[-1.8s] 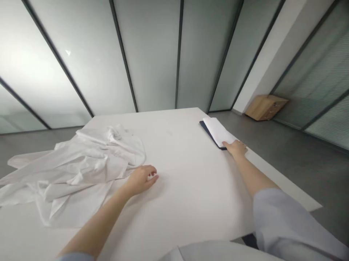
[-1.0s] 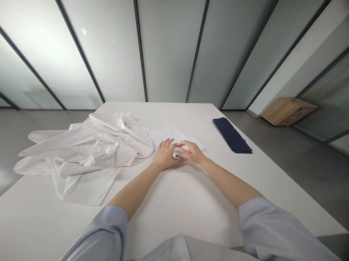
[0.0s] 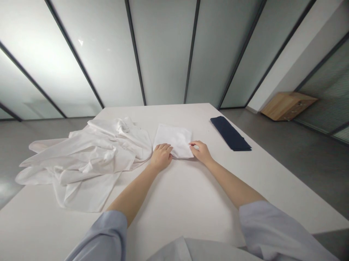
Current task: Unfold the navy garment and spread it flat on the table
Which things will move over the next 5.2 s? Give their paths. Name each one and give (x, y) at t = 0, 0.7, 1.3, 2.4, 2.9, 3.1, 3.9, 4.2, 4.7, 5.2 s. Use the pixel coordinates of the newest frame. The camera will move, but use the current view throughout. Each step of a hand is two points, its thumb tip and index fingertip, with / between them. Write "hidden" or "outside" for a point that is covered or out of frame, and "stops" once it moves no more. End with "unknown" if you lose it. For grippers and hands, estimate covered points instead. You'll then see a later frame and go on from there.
white garment: (173, 141) (170, 137) (177, 142) (180, 146) (181, 150) (180, 151) (176, 149) (176, 152) (142, 123) (117, 143)
left hand: (170, 155)/(174, 148) (148, 139)/(151, 136) (168, 153)/(170, 147) (168, 153)/(170, 151) (172, 158)/(176, 155) (170, 154)/(171, 151) (171, 158)/(174, 140) (171, 161)/(178, 153) (126, 124)/(126, 114) (111, 145)/(112, 138)
right hand: (190, 147)/(188, 146) (182, 153)/(181, 150) (198, 146)/(197, 141) (207, 140)/(205, 138) (188, 144)/(184, 145) (188, 147)/(185, 143) (185, 147)/(182, 151) (188, 144)/(186, 153) (204, 138)/(203, 145) (201, 140)/(200, 146)

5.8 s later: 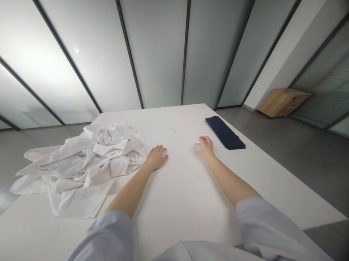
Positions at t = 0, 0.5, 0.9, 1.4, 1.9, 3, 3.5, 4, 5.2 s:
navy garment: (225, 133) (222, 131) (191, 139) (161, 142) (168, 147) (170, 149) (171, 151) (166, 148) (176, 152)
left hand: (166, 156)/(166, 149) (166, 157)/(166, 150) (170, 157)/(167, 147) (166, 153)/(161, 145) (163, 148)/(165, 150) (172, 161)/(173, 155) (154, 143)/(159, 143) (134, 137)/(139, 134) (162, 159)/(170, 146)
right hand: (200, 139)/(199, 139) (223, 137)/(230, 135) (194, 149)/(195, 144) (187, 145)/(185, 147) (186, 146)/(184, 147) (190, 144)/(188, 145) (189, 143)/(190, 146) (182, 150)/(183, 145) (172, 163)/(168, 164)

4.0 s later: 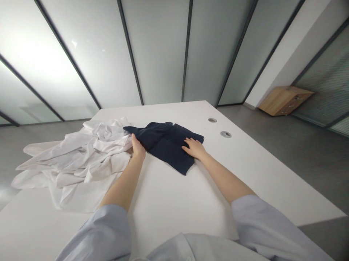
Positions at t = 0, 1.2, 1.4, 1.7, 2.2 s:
navy garment: (166, 144) (177, 149) (177, 152) (176, 152) (184, 142)
left hand: (135, 133)/(139, 130) (163, 156)/(170, 143) (161, 156)/(171, 149) (158, 149)/(163, 145) (143, 139)/(145, 146)
right hand: (183, 147)/(184, 142) (172, 159)/(168, 160) (180, 141)/(175, 143) (186, 138)/(180, 141) (203, 133)/(206, 133)

